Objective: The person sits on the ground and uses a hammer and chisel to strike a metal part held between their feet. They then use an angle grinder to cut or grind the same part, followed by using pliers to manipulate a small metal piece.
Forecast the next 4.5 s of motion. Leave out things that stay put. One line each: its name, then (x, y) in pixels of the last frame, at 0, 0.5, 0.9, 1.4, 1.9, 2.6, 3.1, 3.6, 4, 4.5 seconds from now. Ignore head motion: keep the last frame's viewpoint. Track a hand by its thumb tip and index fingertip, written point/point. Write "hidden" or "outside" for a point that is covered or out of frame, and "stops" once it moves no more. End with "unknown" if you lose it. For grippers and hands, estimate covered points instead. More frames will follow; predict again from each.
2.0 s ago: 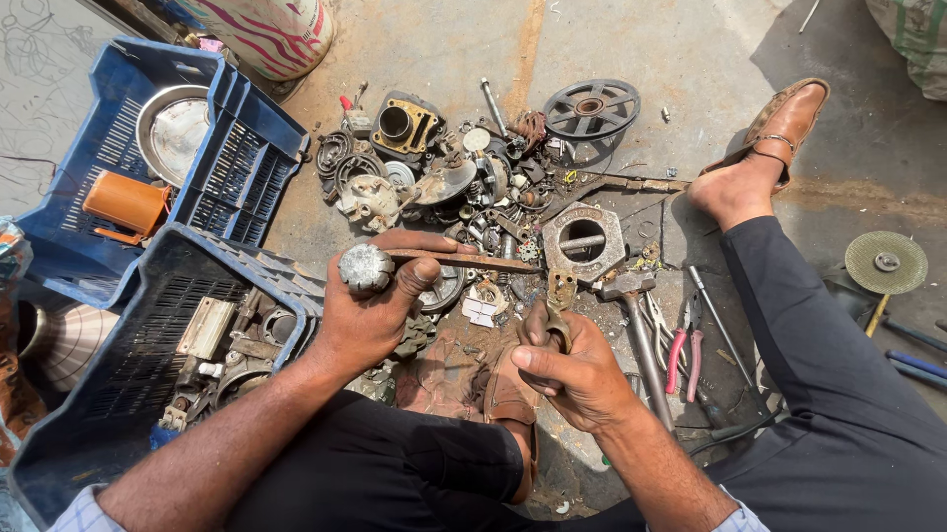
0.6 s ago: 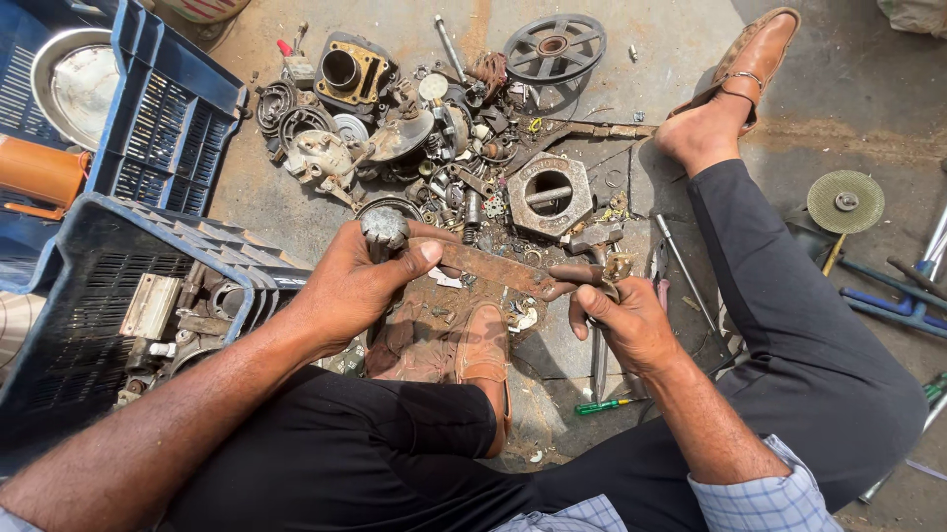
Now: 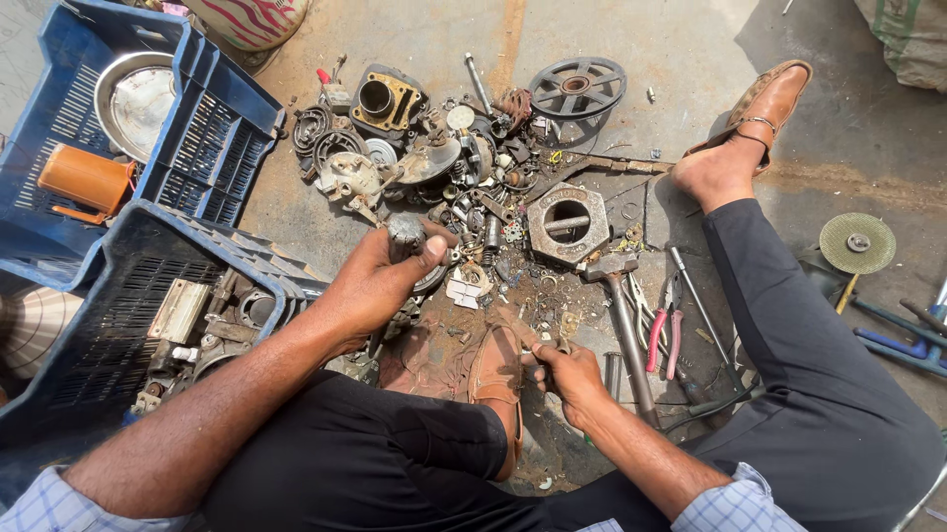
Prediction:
steel chisel with mushroomed head: (405, 236) (393, 238) (444, 280) (449, 269) (446, 285) (442, 277) (445, 284) (457, 291) (465, 300) (459, 291)
rusty flat metal bar: (442, 233) (457, 212) stops
metal ring part with flat bracket: (553, 349) (504, 333) (488, 323) (495, 309) (490, 311) (518, 313) (516, 319) (500, 319) (503, 320) (506, 325)
left hand: (444, 245)/(452, 247) (432, 246)/(436, 251) (470, 311)/(443, 313) (477, 309)/(456, 309) (473, 324)/(487, 303) (468, 330)/(490, 287) (481, 330)/(489, 299) (485, 321)/(475, 325) (492, 333)/(490, 332) (486, 322)/(488, 311)
right hand: (536, 343)/(534, 344) (503, 323)/(497, 320) (501, 328)/(475, 329) (518, 320)/(492, 327) (512, 330)/(497, 324) (515, 329)/(529, 300) (518, 334)/(515, 311) (512, 331)/(503, 332) (514, 327)/(512, 349) (530, 320)/(495, 348)

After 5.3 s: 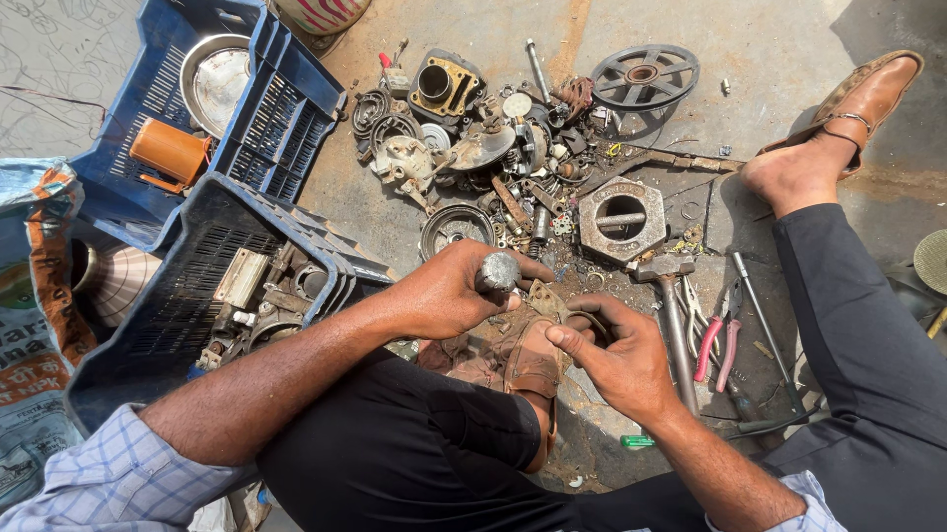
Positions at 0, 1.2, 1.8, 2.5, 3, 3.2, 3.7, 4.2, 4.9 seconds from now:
steel chisel with mushroomed head: (497, 273) (486, 260) (457, 234) (447, 259) (540, 255) (522, 249) (514, 267) stops
metal ring part with flat bracket: (565, 315) (559, 313) (570, 305) (595, 298) (665, 293) (664, 285) (657, 277) (604, 220) (573, 231)
left hand: (520, 306)/(547, 282) (518, 286)/(519, 272) (500, 259)/(508, 248) (496, 258)/(489, 276) (553, 328)/(546, 325) (524, 314)/(529, 303) (622, 266)/(620, 280) (612, 216)/(629, 214) (586, 243)/(574, 229)
right hand: (555, 336)/(563, 314) (595, 302)/(550, 307) (567, 330)/(560, 295) (582, 325)/(591, 288) (653, 314)/(666, 294) (645, 309)/(654, 291) (637, 296)/(652, 279) outside (928, 399)/outside

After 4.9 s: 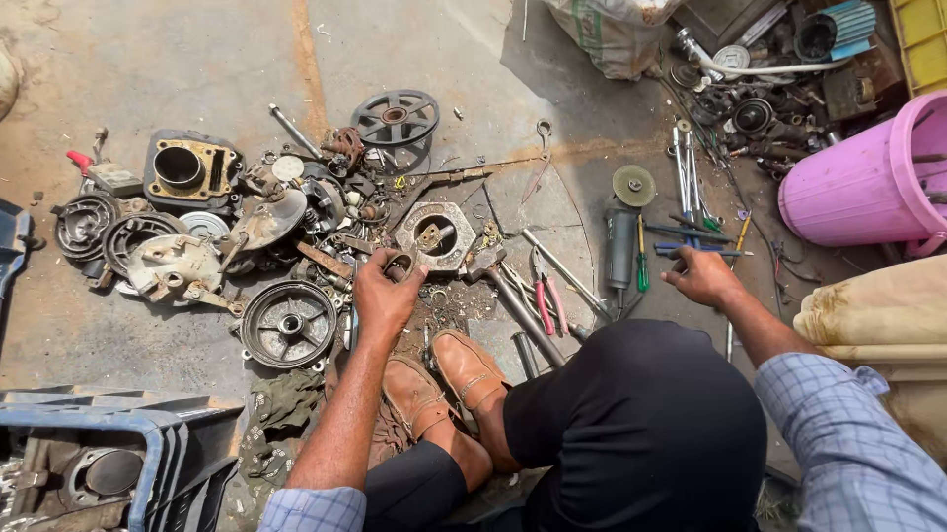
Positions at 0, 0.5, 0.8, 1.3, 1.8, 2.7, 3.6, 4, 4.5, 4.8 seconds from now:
metal ring part with flat bracket: (407, 257) (377, 262) (478, 262) (526, 284) (537, 298) (466, 279) (456, 249) stops
angle grinder: (623, 236) (621, 232) (613, 219) (555, 215) (558, 228) (547, 250) (527, 258) (525, 257) (519, 250) (524, 249)
left hand: (424, 262)/(406, 255) (395, 275)/(385, 282) (493, 273)/(489, 297) (563, 296)/(541, 289) (573, 315)/(554, 301) (468, 295)/(447, 284) (449, 239)/(436, 229) (450, 242)/(439, 232) (444, 234)/(431, 230) (452, 241)/(436, 231)
right hand: (661, 270)/(676, 249) (596, 249)/(623, 254) (599, 238)/(605, 244) (556, 248)/(550, 254) (611, 241)/(559, 253) (590, 238)/(554, 262) (539, 279)/(543, 289) (530, 280)/(541, 277) (525, 272)/(536, 269) (527, 269)/(543, 262)

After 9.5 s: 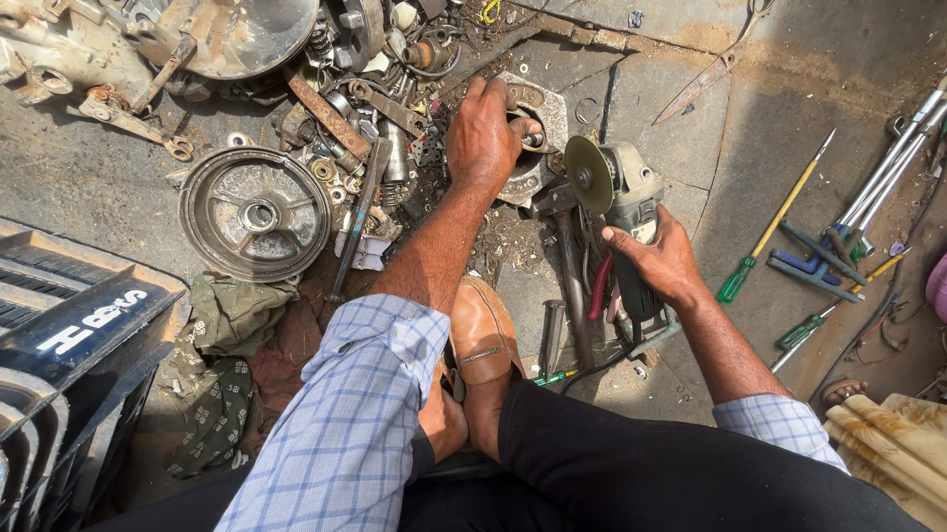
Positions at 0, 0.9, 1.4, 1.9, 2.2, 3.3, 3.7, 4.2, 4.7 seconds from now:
left hand: (540, 128)/(509, 109) (541, 127)/(512, 107) (541, 127)/(513, 110) (542, 124)/(513, 110) (540, 130)/(511, 113) (537, 160)/(524, 115) (520, 139)/(517, 117) (513, 144)/(510, 120) (531, 152)/(517, 118)
right hand: (606, 234)/(634, 212) (608, 234)/(633, 213) (610, 227)/(636, 207) (610, 224)/(634, 204) (608, 221)/(636, 200) (632, 234)/(644, 220) (625, 224)/(642, 206) (618, 218)/(640, 202) (618, 219)/(639, 201)

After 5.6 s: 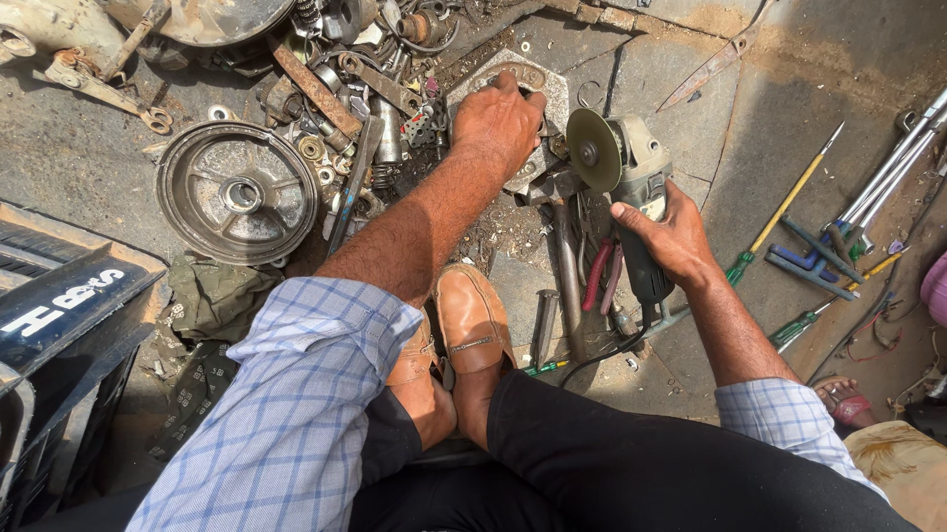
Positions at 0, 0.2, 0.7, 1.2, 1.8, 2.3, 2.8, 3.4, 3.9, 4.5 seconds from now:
angle grinder: (638, 202) (638, 202) (638, 203) (639, 202) (640, 205) (638, 199) (641, 210) (651, 218) (635, 211) (628, 203)
left hand: (528, 136)/(521, 96) (529, 138)/(522, 97) (525, 140)/(520, 99) (525, 137)/(522, 94) (522, 142)/(520, 99) (524, 145)/(523, 97) (525, 144)/(522, 95) (507, 124)/(516, 99) (493, 122)/(508, 92) (497, 123)/(510, 94)
right hand: (615, 210)/(638, 188) (613, 209)/(636, 187) (614, 211)/(642, 188) (613, 211)/(639, 190) (614, 213)/(643, 193) (613, 208)/(641, 187) (614, 218)/(646, 196) (629, 228)/(649, 207) (611, 221)/(634, 199) (605, 211)/(630, 193)

